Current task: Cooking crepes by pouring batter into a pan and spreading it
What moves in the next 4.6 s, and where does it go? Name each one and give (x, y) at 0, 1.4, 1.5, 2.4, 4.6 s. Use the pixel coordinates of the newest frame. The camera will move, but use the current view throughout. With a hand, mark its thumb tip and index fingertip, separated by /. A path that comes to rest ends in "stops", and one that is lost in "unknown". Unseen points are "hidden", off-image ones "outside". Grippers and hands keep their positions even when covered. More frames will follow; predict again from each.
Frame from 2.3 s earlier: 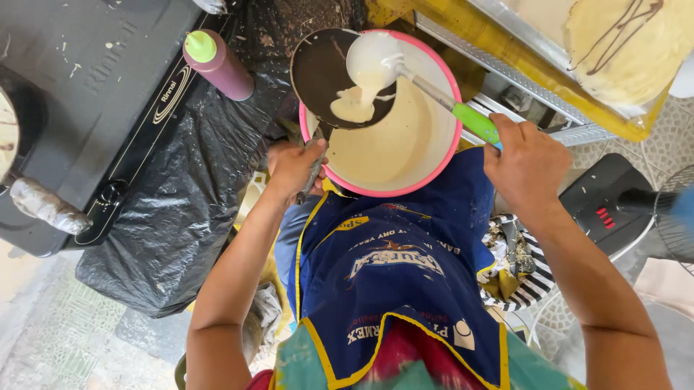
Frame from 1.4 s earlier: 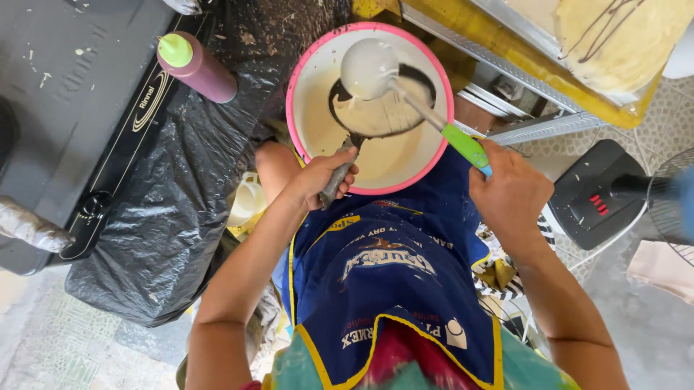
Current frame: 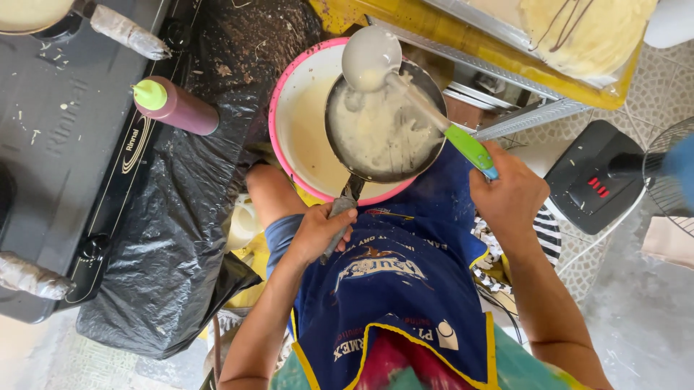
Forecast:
black crepe pan with wrapped handle: (385, 120) (384, 124) (382, 124) (330, 108) hidden
ladle with green handle: (426, 109) (417, 104) (421, 100) (398, 176) (416, 179)
left hand: (355, 212)/(354, 221) (349, 212)/(352, 225) (349, 211)/(351, 224) (309, 194)/(291, 193) unknown
right hand: (481, 167)/(484, 145) (469, 156)/(466, 133) (471, 158)/(472, 133) (429, 190)/(421, 176) (606, 2)/outside

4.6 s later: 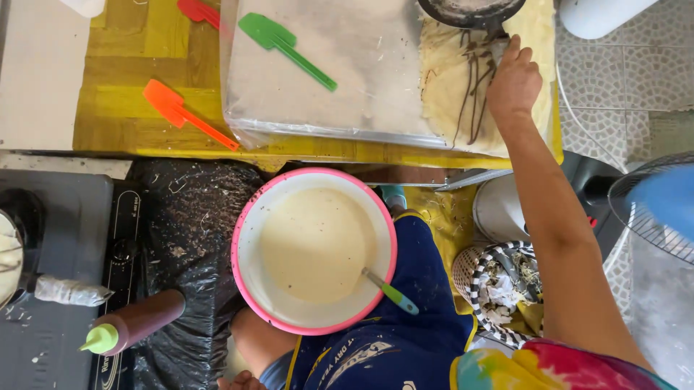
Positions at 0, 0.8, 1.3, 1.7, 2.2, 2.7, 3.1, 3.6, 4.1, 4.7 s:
black crepe pan with wrapped handle: (472, 7) (95, 313) outside (208, 330) (265, 304) outside outside (265, 303) (275, 268) (232, 284)
ladle with green handle: (385, 287) (385, 287) (385, 287) (385, 287) (385, 287) (385, 287) (382, 280) (379, 272) (366, 289) (289, 287)
chocolate sauce squeeze bottle with green cap: (138, 321) (136, 317) (136, 314) (279, 361) (319, 314) (173, 301) (124, 360) stops
right hand: (505, 81)/(521, 33) (254, 343)/(256, 367) (131, 345)/(117, 300) outside/(240, 339) (304, 354)/(306, 304) (157, 345)/(145, 284) (165, 389)/(144, 335) (402, 267)/(406, 267) (435, 298)/(416, 278) (371, 292)/(341, 285)

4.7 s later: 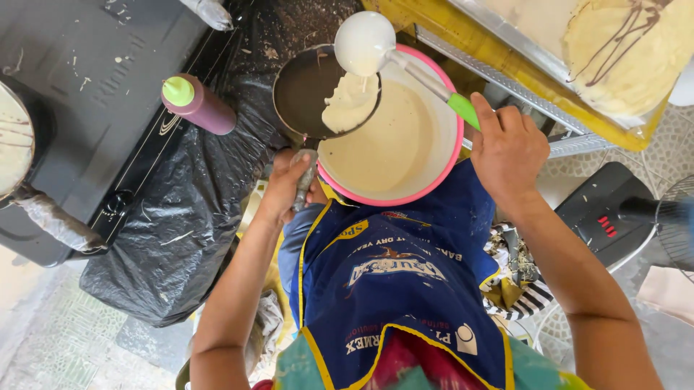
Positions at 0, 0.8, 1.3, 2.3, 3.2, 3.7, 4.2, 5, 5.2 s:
black crepe pan with wrapped handle: (326, 92) (391, 110) (416, 127) (420, 96) (383, 113) (385, 108) (351, 119) outside outside
ladle with green handle: (423, 82) (427, 115) (470, 115) (444, 127) (421, 182) (429, 187) (437, 192) stops
left hand: (311, 157)/(319, 173) (351, 154)/(355, 176) (369, 195)/(362, 203) (375, 186)/(368, 197) (333, 180)/(315, 170) (338, 179)/(328, 167) (332, 175)/(326, 180) outside (206, 25)/(244, 36)
right hand: (487, 124)/(474, 98) (486, 162)/(477, 137) (508, 171)/(510, 142) (512, 172)/(506, 144) (440, 196)/(433, 192) (378, 153)/(376, 132) outside (570, 69)/(525, 59) (643, 70)/(622, 56)

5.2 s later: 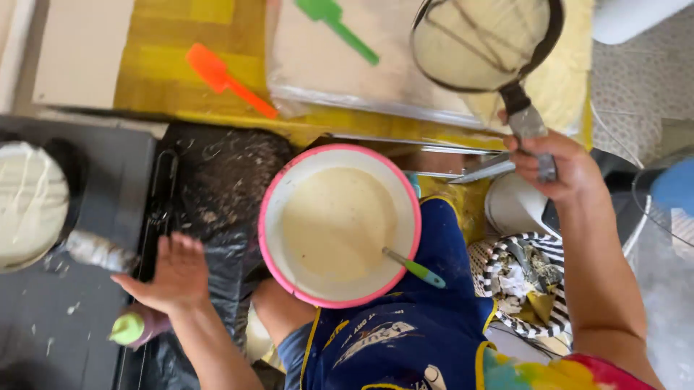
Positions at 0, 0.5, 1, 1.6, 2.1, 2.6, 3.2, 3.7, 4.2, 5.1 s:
black crepe pan with wrapped handle: (486, 30) outside (335, 63) outside (251, 325) (310, 296) (164, 379) (173, 382) (298, 275) (264, 275)
ladle with green handle: (410, 265) (410, 265) (410, 265) (410, 265) (410, 265) (410, 265) (410, 265) (404, 253) (399, 239) (344, 247)
chocolate sauce squeeze bottle with green cap: (141, 324) (141, 324) (141, 324) (159, 313) (323, 334) (379, 284) (226, 277) (196, 291) (170, 303) (170, 303)
left hand: (120, 274)/(167, 239) (276, 290)/(305, 293) (372, 266)/(350, 235) outside (302, 382)/(311, 387) (339, 355)/(346, 363) outside outside (307, 341)/(300, 351) (279, 311)/(290, 322)
right hand: (527, 143)/(505, 125) (551, 81)/(570, 33) (426, 149)/(404, 177) (172, 343)/(155, 283) (308, 363)/(292, 302) (368, 315)/(367, 257) (219, 295)/(205, 242) (284, 296)/(270, 267) (427, 238)/(426, 237) (416, 262)/(393, 255)

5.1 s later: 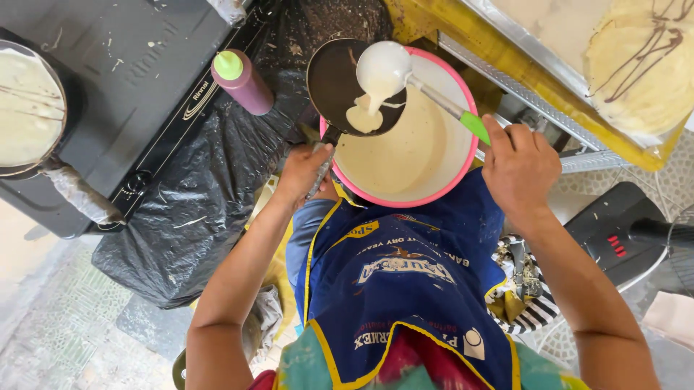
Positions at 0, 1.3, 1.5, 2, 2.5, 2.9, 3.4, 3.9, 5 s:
black crepe pan with wrapped handle: (22, 108) (22, 108) (22, 108) (22, 108) (22, 108) (22, 108) (22, 108) (22, 108) outside
black crepe pan with wrapped handle: (356, 88) (414, 125) (416, 115) (429, 110) (433, 116) (397, 106) (408, 124) (382, 114) (10, 104)
ladle with green handle: (439, 100) (459, 119) (495, 106) (490, 104) (485, 91) (463, 160) (437, 185) hidden (453, 194)
left hand: (332, 146)/(332, 166) (372, 181)/(361, 190) (369, 193)/(362, 200) (381, 195)/(375, 204) (378, 195)/(377, 207) (339, 185)/(324, 178) (346, 187)/(334, 174) (352, 190)/(344, 191) (72, 178)/(102, 172)
right hand: (500, 139)/(487, 120) (493, 166)/(497, 141) (523, 167)/(529, 141) (542, 171)/(539, 141) (530, 154)/(530, 130) (487, 183)/(484, 170) (458, 200)/(450, 194) (278, 200)/(271, 191) (440, 125)/(402, 112)

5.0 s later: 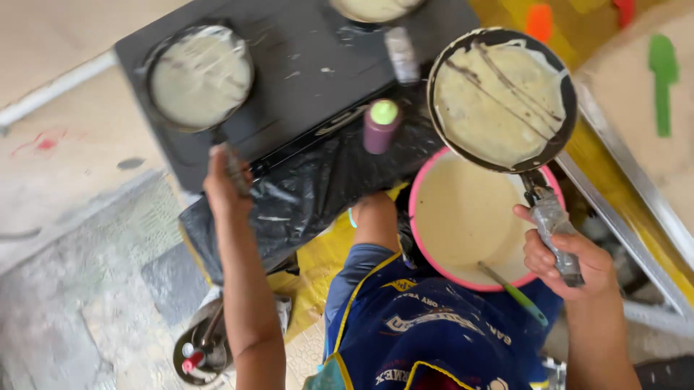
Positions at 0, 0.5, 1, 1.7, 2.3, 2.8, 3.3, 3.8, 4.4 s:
black crepe pan with wrapped handle: (502, 101) outside outside (371, 88) (305, 171) (495, 241) (504, 233) (320, 136) (426, 170)
black crepe pan with wrapped handle: (200, 78) hidden hidden (205, 95) stops
ladle with green handle: (510, 289) (510, 289) (510, 289) (510, 289) (510, 289) (510, 289) (510, 289) (510, 289) (492, 282)
chocolate sauce squeeze bottle with green cap: (381, 127) (381, 127) (381, 127) (392, 132) (403, 137) (568, 263) (582, 345) (434, 145) (389, 135)
right hand: (555, 240)/(517, 211) outside outside (445, 230)/(428, 223) (388, 142)/(416, 111) (523, 271)/(561, 244) (530, 313)/(569, 295) (420, 150)/(453, 119) (499, 291)/(506, 283)

